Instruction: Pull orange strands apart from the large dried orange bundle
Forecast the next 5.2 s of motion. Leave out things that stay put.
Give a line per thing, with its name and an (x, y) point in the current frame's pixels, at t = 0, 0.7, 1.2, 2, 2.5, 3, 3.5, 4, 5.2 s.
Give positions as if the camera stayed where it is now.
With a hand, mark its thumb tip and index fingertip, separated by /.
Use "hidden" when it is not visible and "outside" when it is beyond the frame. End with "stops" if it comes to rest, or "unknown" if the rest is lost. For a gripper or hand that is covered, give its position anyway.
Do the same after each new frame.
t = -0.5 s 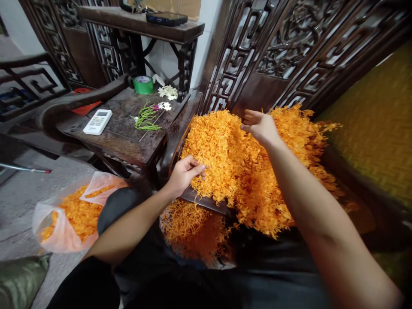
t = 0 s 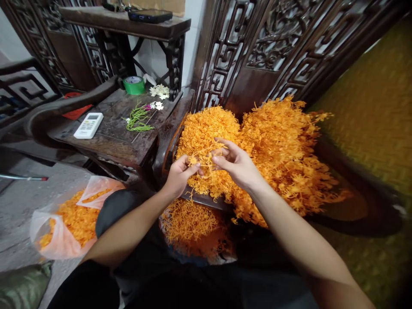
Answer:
branching orange strand: (203, 160) (224, 170) (193, 184) (210, 185) (202, 180) (202, 180) (212, 185) (211, 186) (216, 242)
left hand: (201, 164)/(195, 165) (213, 164)/(201, 165) (208, 160)/(195, 162) (216, 167)/(200, 169) (207, 162)/(193, 165) (207, 161)/(195, 164) (218, 167)/(203, 169) (220, 174)/(205, 176) (223, 219)/(210, 217)
right hand: (212, 158)/(213, 141) (252, 152)/(249, 154) (342, 130)/(335, 141) (240, 179)/(242, 181) (265, 170)/(254, 156) (265, 162)/(271, 165) (239, 166)/(236, 168) (225, 163)/(229, 169) (256, 157)/(254, 164)

